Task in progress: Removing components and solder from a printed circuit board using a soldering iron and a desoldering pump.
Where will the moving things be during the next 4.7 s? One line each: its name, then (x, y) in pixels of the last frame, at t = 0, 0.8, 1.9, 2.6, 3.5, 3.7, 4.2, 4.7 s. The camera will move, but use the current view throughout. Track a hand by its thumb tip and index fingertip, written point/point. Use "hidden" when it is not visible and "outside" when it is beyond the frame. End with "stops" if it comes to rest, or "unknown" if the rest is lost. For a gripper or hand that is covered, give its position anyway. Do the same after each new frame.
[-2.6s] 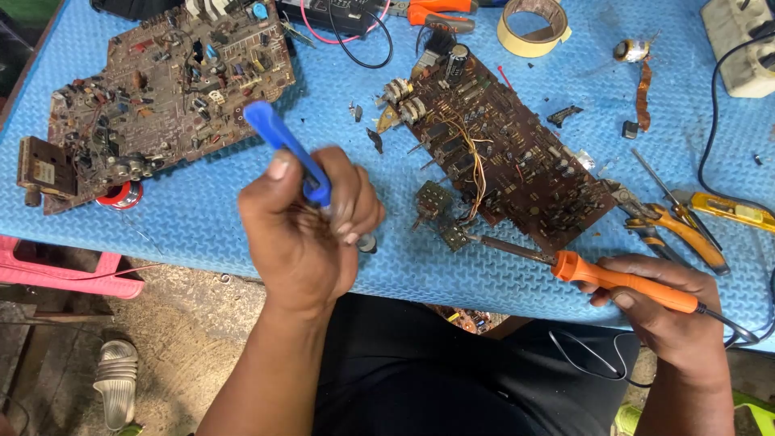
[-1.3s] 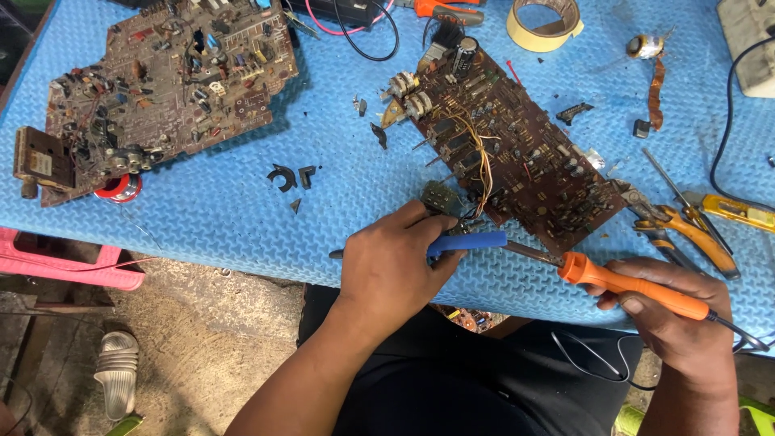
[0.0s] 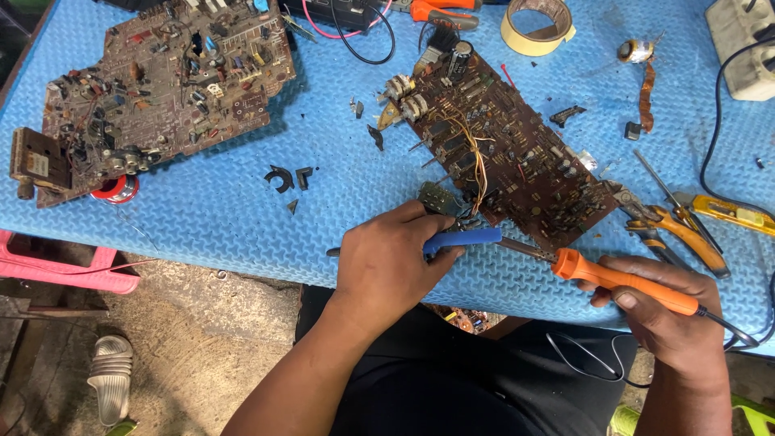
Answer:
blue desoldering pump: (431, 243) (431, 244) (421, 241) (385, 199) (409, 210) (414, 215) (419, 218) (441, 235)
small wired green circuit boards: (441, 205) (440, 205) (438, 202) (467, 225) stops
left hand: (456, 249)/(448, 221) (455, 248)/(449, 220) (464, 257)/(445, 221) (420, 202)/(419, 180) (446, 211)/(442, 196) (451, 217)/(449, 201) (452, 216)/(454, 202) (467, 259)/(456, 228)

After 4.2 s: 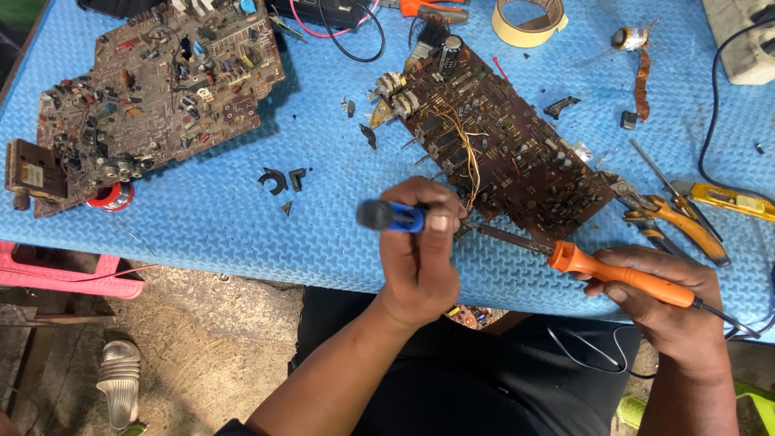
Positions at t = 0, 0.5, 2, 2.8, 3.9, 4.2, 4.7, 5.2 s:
blue desoldering pump: (407, 219) (433, 234) (441, 235) (359, 218) (330, 187) (350, 193) (373, 198) (385, 204)
small wired green circuit boards: (448, 227) (448, 227) (428, 202) (433, 216) stops
left hand: (440, 217)/(441, 202) (459, 258)/(448, 227) (454, 245)/(443, 221) (386, 232)/(379, 253) (343, 175)/(345, 166) (370, 185)/(372, 177) (398, 194)/(396, 184) (414, 200)/(411, 191)

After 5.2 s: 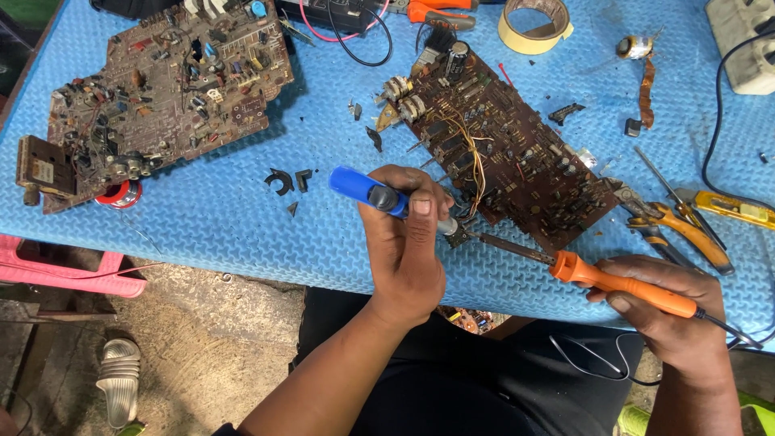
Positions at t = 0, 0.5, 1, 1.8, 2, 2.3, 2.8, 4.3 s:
blue desoldering pump: (394, 203) (428, 224) (401, 193) (435, 243) stops
small wired green circuit boards: (455, 229) (455, 229) (455, 229) (440, 205) stops
left hand: (422, 200)/(420, 190) (466, 219)/(455, 212) (454, 195)/(432, 181) (458, 250)/(445, 225) (456, 249)/(447, 226) (455, 248)/(446, 227) (455, 247)/(446, 231) (451, 246)/(451, 226)
right hand: (611, 301)/(607, 263) (612, 300)/(606, 264) (612, 300)/(606, 263) (627, 296)/(619, 258) (619, 297)/(612, 258) (616, 295)/(612, 256) stops

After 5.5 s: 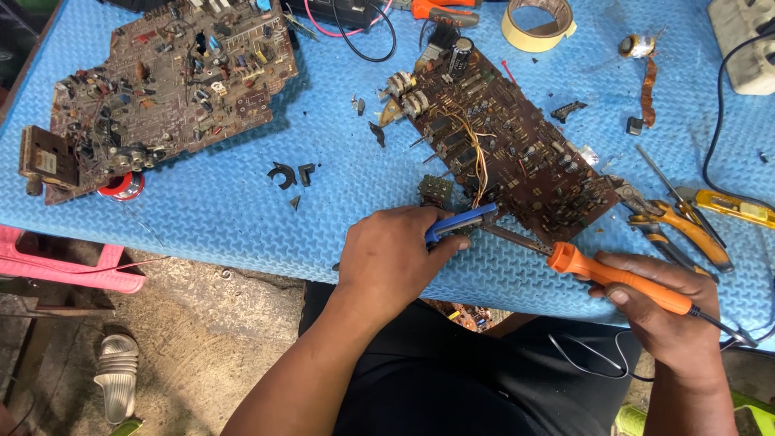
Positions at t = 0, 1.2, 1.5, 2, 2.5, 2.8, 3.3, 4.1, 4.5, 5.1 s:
blue desoldering pump: (434, 233) (364, 168) (350, 165) (367, 155) (398, 166) (410, 171) (418, 170) (469, 150) (423, 173) (432, 226)
small wired green circuit boards: (440, 197) (464, 221) (464, 221) (464, 221) (464, 221) (464, 221) (464, 221) (464, 221) (464, 221) (442, 198)
left hand: (463, 242)/(445, 230) (292, 133)/(382, 192) (326, 129)/(372, 150) (392, 148)/(386, 129) (426, 166)/(424, 141) (444, 176)/(436, 150) (453, 178)/(451, 150) (494, 166)/(510, 140) (455, 203)/(442, 197) (466, 253)/(434, 223)

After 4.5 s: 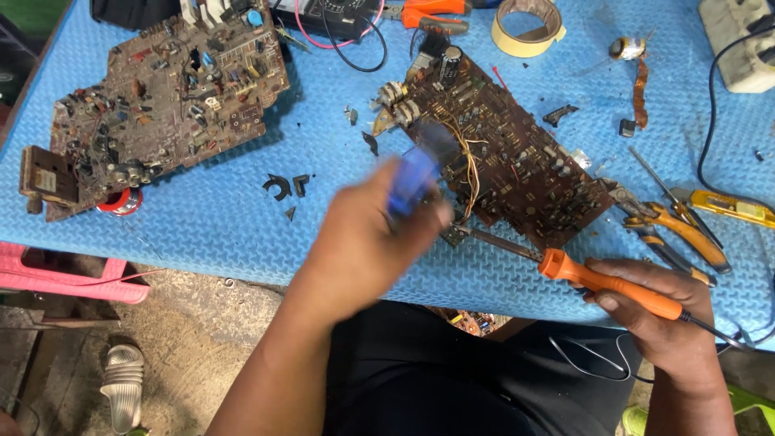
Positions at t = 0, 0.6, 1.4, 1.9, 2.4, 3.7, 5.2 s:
blue desoldering pump: (412, 182) (425, 233) (432, 240) (443, 250) (440, 258) (429, 240) (436, 228)
orange soldering iron: (575, 274) (587, 269) (643, 250) outside outside hidden hidden
small wired green circuit boards: (452, 230) (432, 205) (434, 203) (449, 206) (440, 213) (430, 200) (444, 202)
left hand: (444, 211)/(431, 205) (459, 259)/(427, 229) (458, 248)/(439, 223) (467, 253)/(450, 224) (453, 265)/(443, 230) (447, 240)/(434, 222) (452, 231)/(441, 241)
right hand: (600, 299)/(595, 263) (622, 293)/(610, 255) (687, 280)/(660, 243) outside outside (570, 265)/(567, 233) (464, 234)/(477, 228)

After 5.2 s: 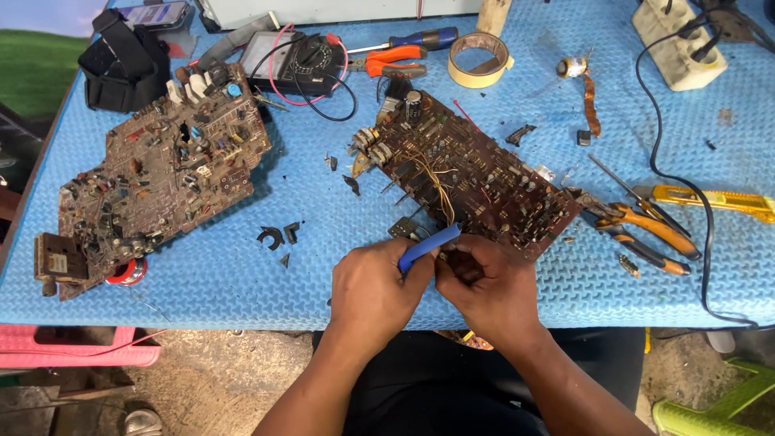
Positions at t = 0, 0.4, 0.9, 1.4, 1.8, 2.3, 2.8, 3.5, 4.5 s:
blue desoldering pump: (412, 256) (364, 214) (395, 265) (404, 281) (392, 284) (354, 239) (361, 232) (371, 237) (391, 282)
small wired green circuit boards: (412, 233) (398, 236) (406, 232) (410, 236) (408, 235) (405, 234) (401, 238) (413, 239) (415, 250)
small metal potentiometer: hidden (460, 266) (502, 252) (711, 147) (706, 140) stops
left hand: (427, 256)/(419, 267) (380, 209)/(378, 241) (410, 263)/(400, 254) (420, 272)/(414, 255) (413, 276)/(407, 246) (371, 250)/(372, 210) (378, 237)/(381, 227) (401, 247)/(393, 223) (403, 281)/(404, 236)
right hand: (437, 257)/(449, 250) (455, 268)/(469, 257) (505, 270)/(511, 241) (716, 158)/(711, 142) outside (453, 273)/(449, 233) (440, 269)/(433, 247) (446, 275)/(443, 260) (505, 305)/(505, 287)

